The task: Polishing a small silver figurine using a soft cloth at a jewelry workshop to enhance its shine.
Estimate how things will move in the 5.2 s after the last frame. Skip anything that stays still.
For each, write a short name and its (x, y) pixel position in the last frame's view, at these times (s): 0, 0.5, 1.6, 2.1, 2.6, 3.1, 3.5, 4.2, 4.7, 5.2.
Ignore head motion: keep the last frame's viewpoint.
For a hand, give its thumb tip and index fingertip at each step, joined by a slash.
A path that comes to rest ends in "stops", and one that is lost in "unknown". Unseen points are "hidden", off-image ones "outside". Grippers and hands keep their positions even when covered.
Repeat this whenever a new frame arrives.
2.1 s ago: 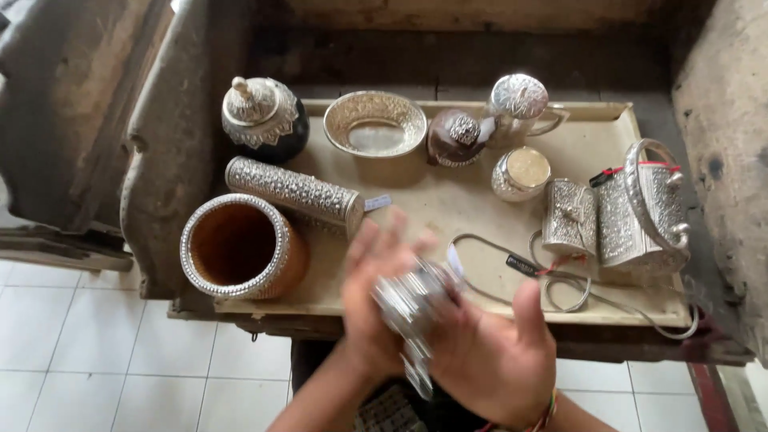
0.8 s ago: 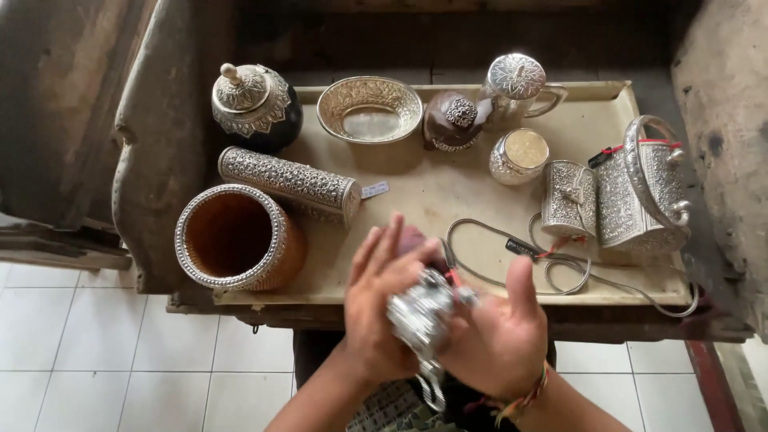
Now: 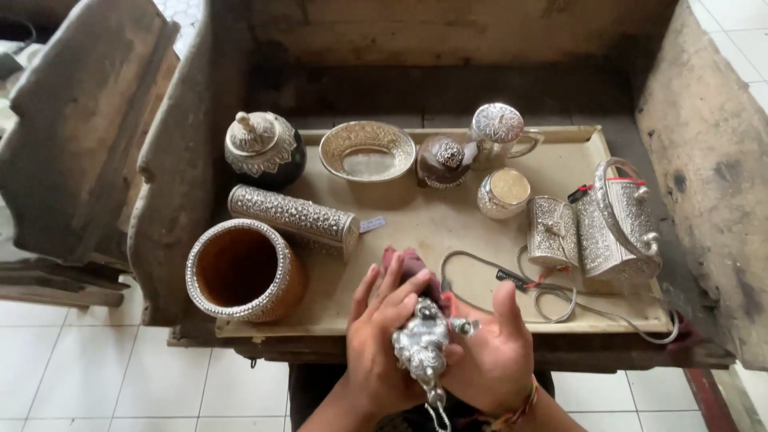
small silver figurine: (424, 341) (398, 307) (394, 320) (374, 334) (376, 333) (412, 372) (372, 334) (414, 351) (479, 280) (467, 278)
maroon polishing cloth: (409, 268) hidden (439, 343) (420, 360) (421, 359) (409, 304) (424, 348) (425, 314) (426, 289) (421, 319)
left hand: (440, 318)/(433, 278) (431, 318)/(393, 269) (432, 330)/(409, 284) (418, 348)/(388, 297) (426, 319)/(409, 275) (429, 367)/(409, 326) (426, 336)/(408, 286) (450, 407)/(419, 297) (433, 342)/(397, 322) (420, 284)/(412, 274)
right hand: (509, 288)/(421, 292) (510, 300)/(415, 295) (515, 322)/(418, 305) (510, 341)/(399, 324) (511, 341)/(400, 318) (465, 329)/(400, 316) (476, 386)/(416, 352) (431, 384)/(409, 325) (487, 286)/(431, 264) (483, 282)/(423, 274)

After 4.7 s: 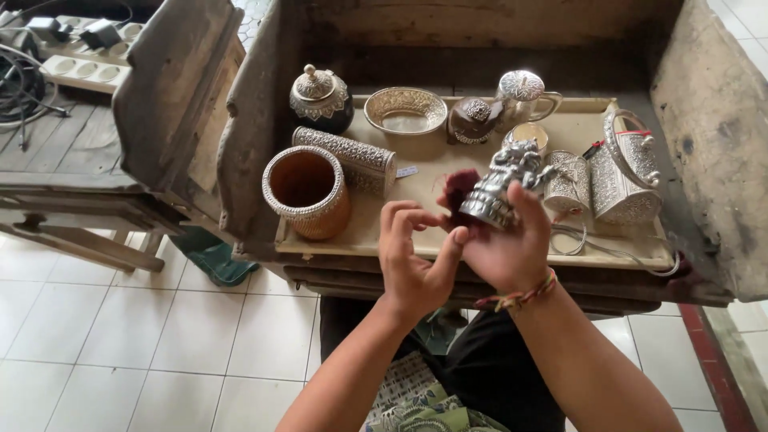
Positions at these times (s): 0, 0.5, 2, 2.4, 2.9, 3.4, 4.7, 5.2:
small silver figurine: (504, 182) (493, 193) (465, 192) (463, 193) (461, 196) (450, 214) (460, 211) (461, 235)
maroon polishing cloth: (460, 192) (452, 230) hidden hidden hidden hidden hidden hidden
left hand: (464, 231)/(435, 218) (453, 198)/(446, 191) (441, 171)/(439, 185) (439, 173)/(437, 188) (435, 170)/(427, 180) (436, 190)/(440, 195) (443, 198)/(420, 198) (451, 223)/(430, 215)
right hand: (510, 185)/(464, 172) (506, 196)/(455, 192) (428, 213)/(457, 187) (425, 216)/(459, 184) (427, 218)/(453, 178) (434, 236)/(435, 186) (449, 218)/(432, 180) (438, 218)/(436, 208)

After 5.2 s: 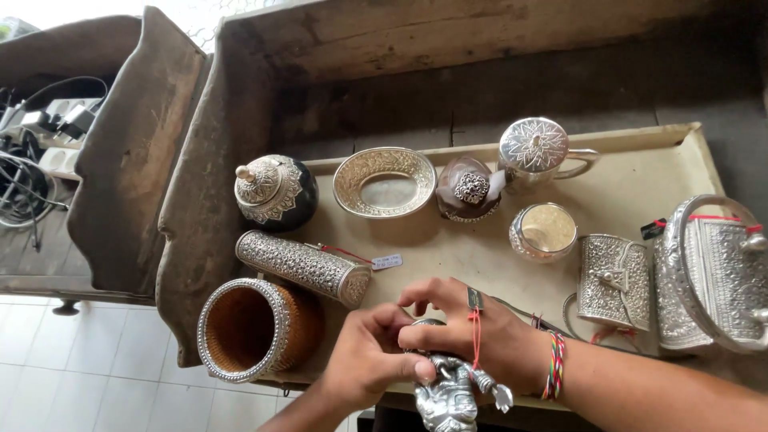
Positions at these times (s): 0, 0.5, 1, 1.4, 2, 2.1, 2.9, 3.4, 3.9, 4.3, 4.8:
small silver figurine: (445, 386) (443, 383) (439, 365) (437, 363) (447, 362) (445, 361) (445, 350) (440, 348) (434, 349) (438, 343) (443, 347)
left hand: (432, 369)/(411, 342) (429, 358)/(417, 342) (413, 338)/(417, 334) (411, 329)/(425, 331) (413, 330)/(404, 321) (413, 326)/(414, 324) (410, 325)/(402, 325) (411, 324)/(413, 324) (409, 325)/(427, 332) (411, 322)/(427, 327) (413, 328)/(423, 328)
right hand: (413, 363)/(410, 350) (413, 366)/(404, 350) (403, 370)/(392, 339) (403, 360)/(392, 334) (406, 343)/(392, 331) (406, 341)/(394, 330) (402, 359)/(395, 332) (413, 379)/(395, 335) (414, 378)/(396, 335) (415, 380)/(395, 332) (414, 391)/(395, 338)

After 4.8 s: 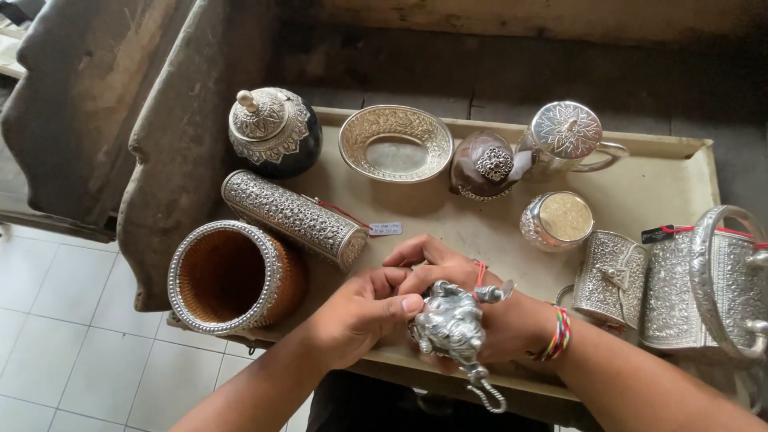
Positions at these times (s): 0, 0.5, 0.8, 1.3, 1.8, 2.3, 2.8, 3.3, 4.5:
small silver figurine: (449, 323) (459, 317) (454, 331) (457, 344) (463, 335) (463, 319) (455, 323) (449, 319) (475, 297)
maroon polishing cloth: hidden (403, 336) hidden hidden hidden (411, 341) hidden hidden (443, 287)
left hand: (417, 300)/(424, 301) (422, 303)/(400, 301) (424, 315)/(419, 314) (425, 331)/(429, 325) (423, 319)/(407, 308) (422, 304)/(403, 305) (421, 304)/(425, 301) (420, 296)/(426, 296) (386, 349)/(445, 293)
right hand: (418, 364)/(401, 308) (418, 362)/(397, 308) (428, 369)/(401, 318) (426, 375)/(405, 334) (442, 385)/(406, 323) (428, 368)/(402, 309) (416, 353)/(403, 312) (413, 342)/(401, 299) (424, 325)/(423, 256)

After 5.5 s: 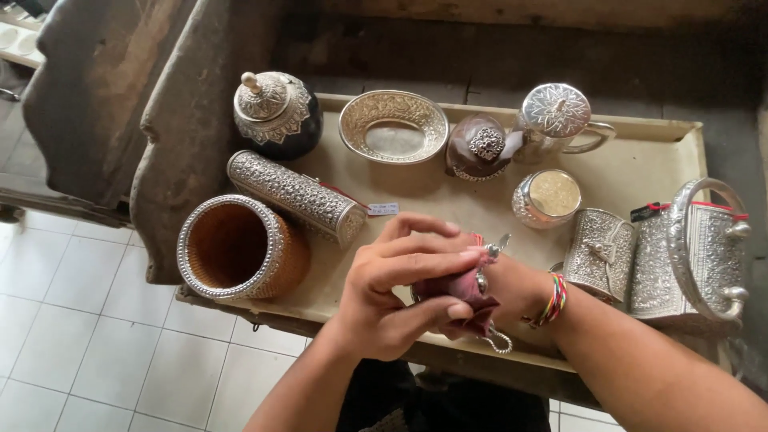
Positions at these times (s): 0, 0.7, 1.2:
small silver figurine: (468, 286) (474, 269) (479, 275)
maroon polishing cloth: (458, 294) (443, 267) (471, 278)
left hand: (474, 306)/(477, 258) (446, 266)/(444, 254) (477, 274)/(480, 247)

